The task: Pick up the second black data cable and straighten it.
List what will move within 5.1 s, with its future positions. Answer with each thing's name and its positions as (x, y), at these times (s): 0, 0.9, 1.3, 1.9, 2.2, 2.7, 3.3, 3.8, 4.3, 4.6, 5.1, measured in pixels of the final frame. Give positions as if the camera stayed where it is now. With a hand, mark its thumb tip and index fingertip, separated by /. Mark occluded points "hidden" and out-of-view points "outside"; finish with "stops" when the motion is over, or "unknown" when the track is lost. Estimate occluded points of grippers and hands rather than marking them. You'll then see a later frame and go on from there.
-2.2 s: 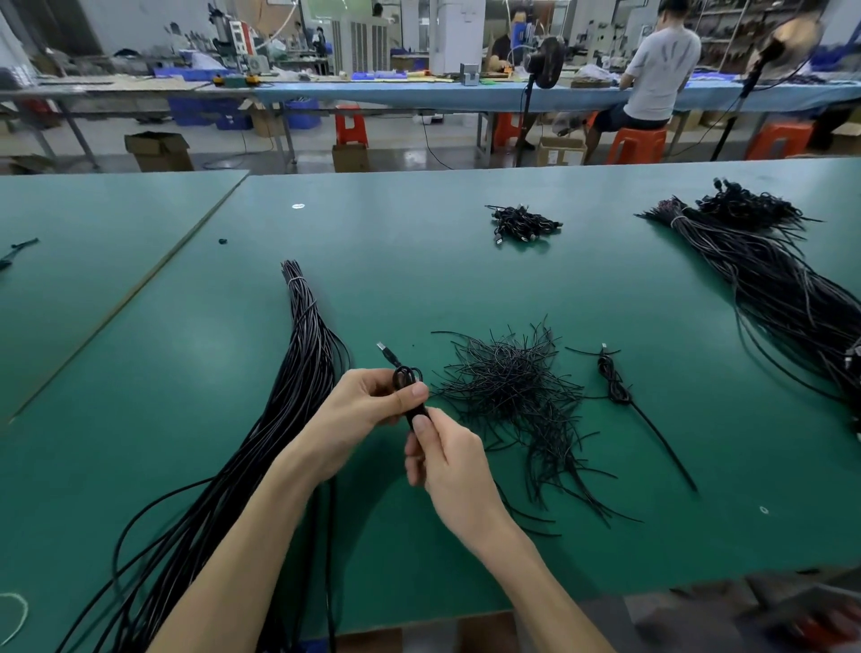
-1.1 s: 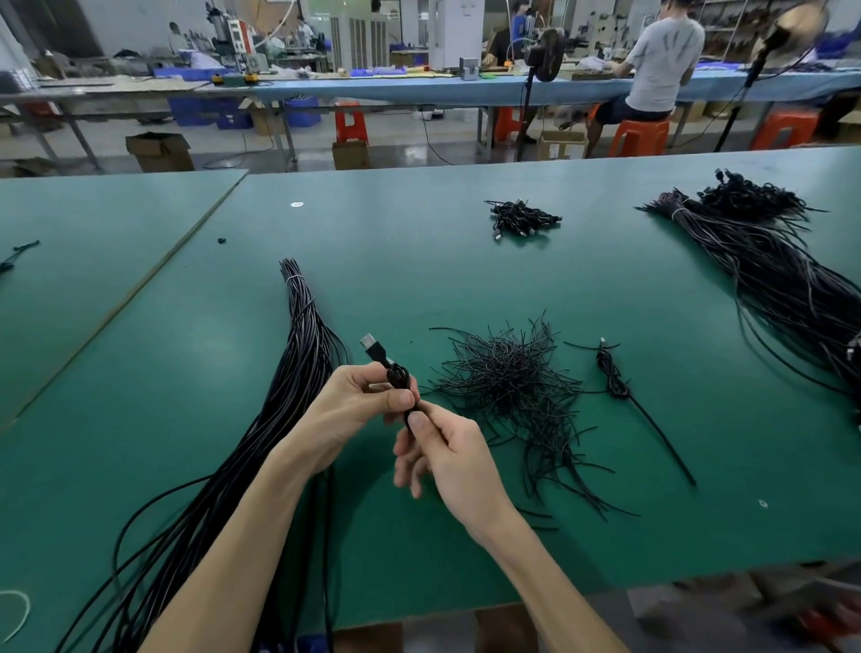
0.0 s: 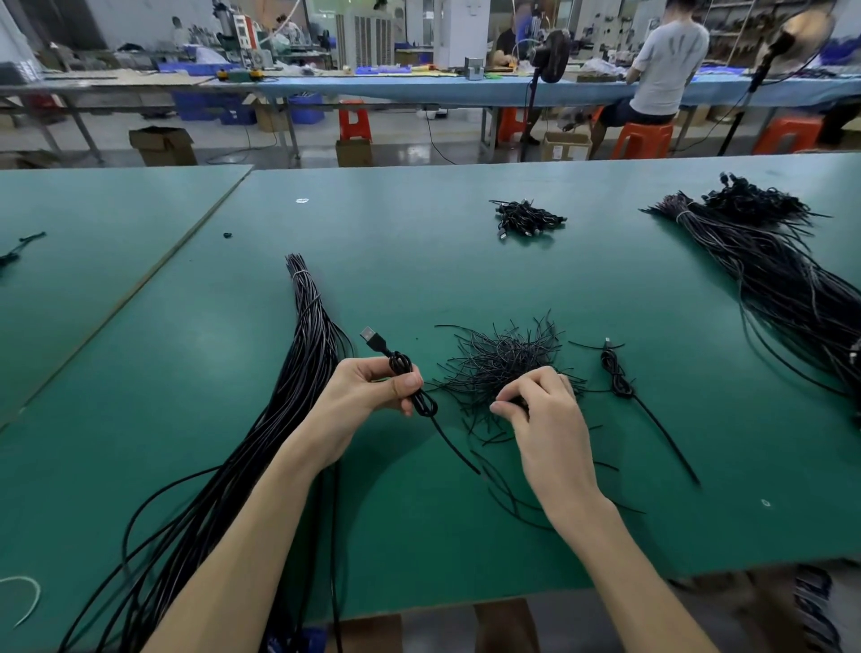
coiled black USB cable: (413, 385) (410, 382) (415, 384) (417, 382) (425, 385) (428, 389) (432, 390) (433, 391) (437, 393) (440, 393) (428, 394)
black twist tie: (495, 408) (513, 379) (452, 378) (434, 392) (426, 392) (430, 390) (433, 391) (434, 391) (439, 396) (440, 399) (424, 412)
left hand: (423, 381)/(422, 382) (419, 376)/(419, 378) (423, 379)/(424, 382) (426, 378)/(425, 381) (430, 381)/(434, 377) (435, 387)/(439, 380) (435, 386)/(438, 382) (432, 390)/(437, 383) (441, 387)/(440, 385) (444, 391)/(443, 387) (434, 387)/(435, 382)
right hand: (497, 405)/(500, 406) (521, 376)/(522, 375) (472, 367)/(467, 370) (447, 389)/(440, 390) (412, 405)/(417, 406) (410, 411)/(437, 391) (415, 407)/(441, 386) (416, 409)/(437, 384) (423, 413)/(443, 403) (423, 410)/(443, 404) (437, 401)/(432, 397)

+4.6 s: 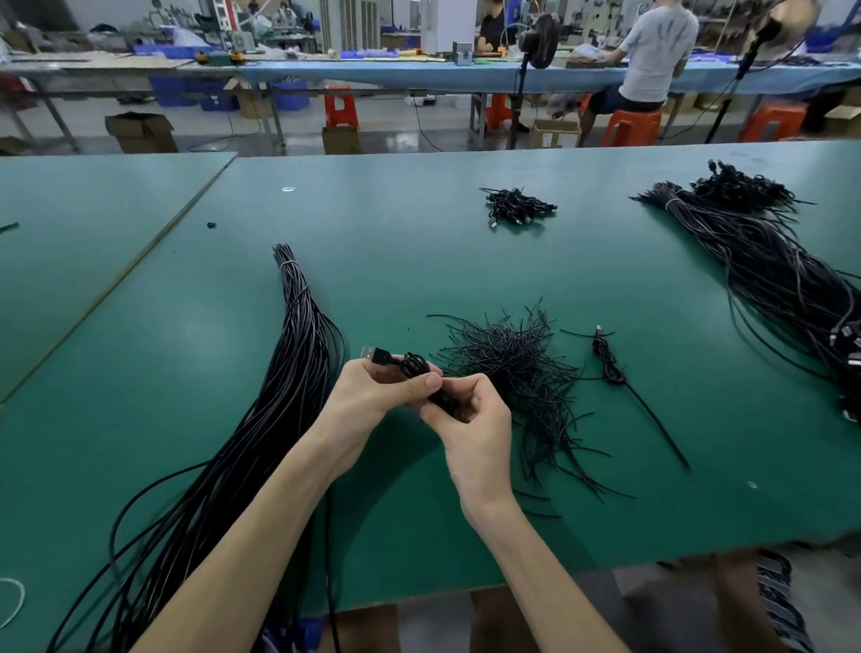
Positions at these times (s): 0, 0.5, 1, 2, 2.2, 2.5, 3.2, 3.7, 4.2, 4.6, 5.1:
black twist tie: (433, 389) (417, 403) (419, 404) (440, 391) (440, 389) (440, 385) (441, 384) (424, 389) (433, 384) (441, 381) (442, 377)
left hand: (437, 381)/(436, 377) (427, 377)/(427, 372) (431, 381)/(434, 383) (437, 388)/(439, 398) (436, 387)/(443, 401) (440, 381)/(450, 395) (437, 379)/(447, 398) (426, 384)/(429, 401) (425, 374)/(419, 402) (432, 377)/(427, 402) (435, 372)/(431, 394)
right hand: (416, 400)/(436, 395) (429, 391)/(425, 388) (436, 394)/(435, 384) (445, 391)/(446, 385) (445, 392)/(444, 384) (443, 392)/(442, 387) (442, 392)/(443, 378) (427, 395)/(430, 375) (444, 387)/(440, 373) (454, 383)/(448, 372) (447, 382)/(450, 370)

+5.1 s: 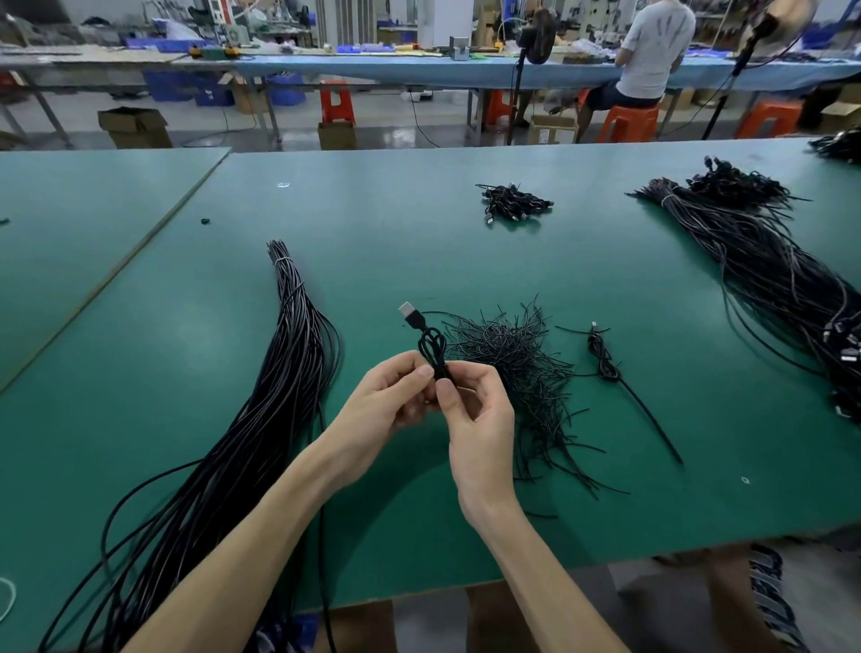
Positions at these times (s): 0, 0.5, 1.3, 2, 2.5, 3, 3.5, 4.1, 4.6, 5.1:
coiled black USB cable: (441, 370) (433, 376) (441, 375) (420, 365) (432, 378) (443, 375) (436, 387) (411, 385) (420, 380) (420, 376)
black twist tie: (437, 374) (433, 379) (440, 377) (419, 366) (428, 378) (432, 377) (429, 387) (404, 377) (417, 376) (418, 375)
left hand: (430, 369)/(426, 391) (423, 377)/(432, 394) (434, 377)/(430, 396) (412, 359)/(408, 374) (420, 371)/(415, 390) (430, 369)/(423, 399) (429, 382)/(416, 407) (406, 358)/(399, 384) (407, 359)/(399, 378) (407, 360)/(405, 369)
right hand: (442, 379)/(445, 367) (441, 386)/(436, 383) (454, 373)/(442, 381) (471, 363)/(443, 373) (431, 385)/(438, 370) (438, 384)/(441, 372) (433, 375)/(437, 349) (424, 395)/(409, 396) (425, 386)/(424, 378) (407, 388)/(413, 381)

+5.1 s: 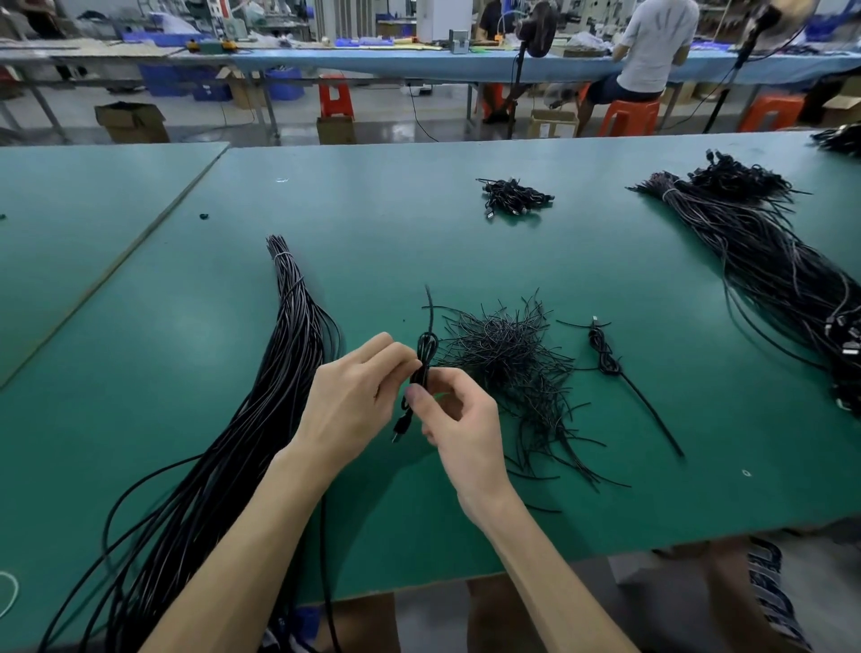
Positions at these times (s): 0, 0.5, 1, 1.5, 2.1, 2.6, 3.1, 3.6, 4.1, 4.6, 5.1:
coiled black USB cable: (421, 370) (426, 369) (432, 393) (405, 388) (412, 381) (416, 370) (428, 373) (412, 373) stops
black twist tie: (418, 369) (420, 371) (428, 387) (401, 380) (407, 369) (413, 367) (423, 370) (410, 371) stops
left hand: (407, 354)/(406, 363) (392, 368)/(405, 378) (410, 385)/(415, 391) (387, 371)/(394, 375) (397, 348)/(392, 352) (402, 351)/(404, 357) (422, 361)/(415, 378) (410, 361)/(425, 369) (418, 356)/(412, 365) (416, 366)/(424, 368) (416, 364)/(425, 367)
right hand: (407, 382)/(414, 375) (422, 384)/(423, 371) (449, 361)/(448, 343) (412, 383)/(404, 381) (422, 375)/(417, 377) (403, 393)/(419, 373) (409, 395)/(434, 386) (412, 395)/(410, 380) (410, 381)/(393, 385) (410, 389)/(388, 395) (410, 388)/(390, 390)

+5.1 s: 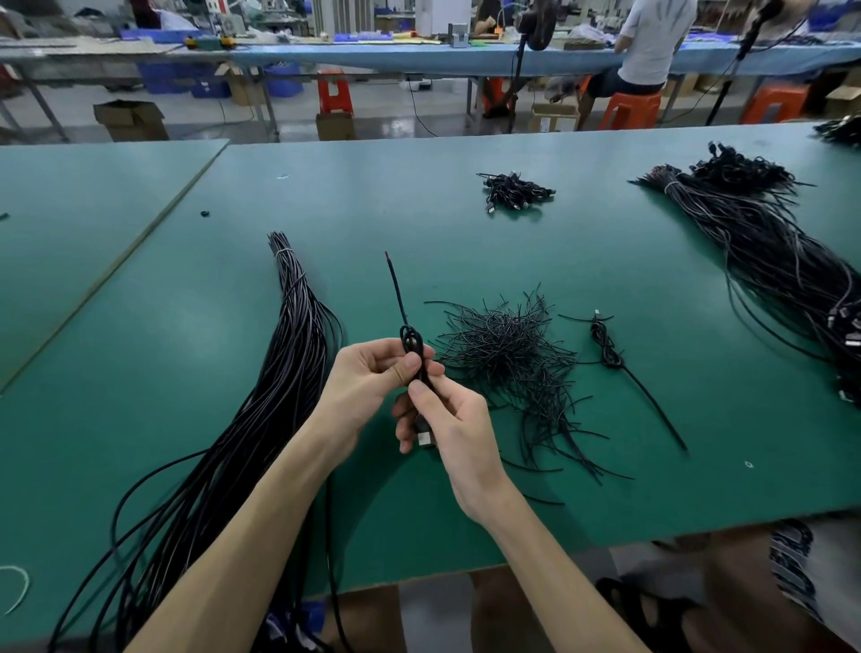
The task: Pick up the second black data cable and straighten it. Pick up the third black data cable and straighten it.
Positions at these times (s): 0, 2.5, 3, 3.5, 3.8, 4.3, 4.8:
coiled black USB cable: (417, 364) (602, 350) stops
long black USB cable: hidden hidden hidden (359, 365) (422, 368) (405, 411) (391, 444)
left hand: (419, 358)/(428, 361) (547, 289)/(553, 286) (348, 352)/(341, 342) (346, 354)/(337, 365) (427, 361)/(410, 392) (455, 372)/(444, 386) (375, 446)/(373, 471)

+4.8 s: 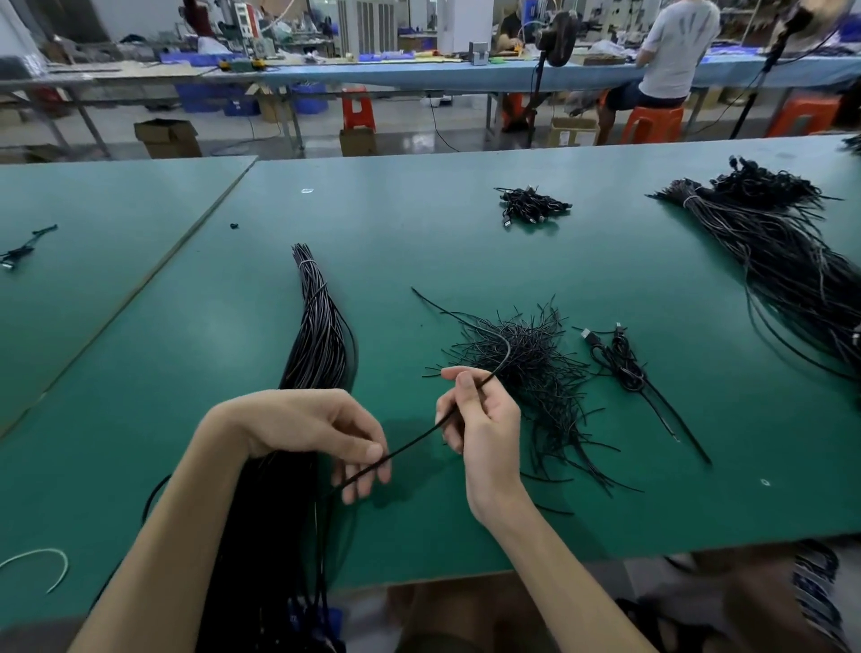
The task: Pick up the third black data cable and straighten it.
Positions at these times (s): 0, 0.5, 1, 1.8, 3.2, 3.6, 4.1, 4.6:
long black USB cable: (404, 448) (429, 475) (444, 326) (440, 376) (365, 353) (384, 353) (411, 381) (402, 408)
left hand: (388, 450)/(385, 474) (436, 465)/(430, 485) (441, 323)/(456, 333) (401, 355)/(412, 365) (373, 330)/(380, 333) (411, 339)/(407, 321) (444, 377)/(444, 421) (371, 309)/(377, 341)
right hand: (463, 375)/(443, 382) (464, 362)/(419, 388) (451, 365)/(405, 412) (438, 383)/(415, 403) (441, 387)/(443, 384) (451, 373)/(442, 373) (437, 377)/(422, 368) (385, 411)/(390, 384)

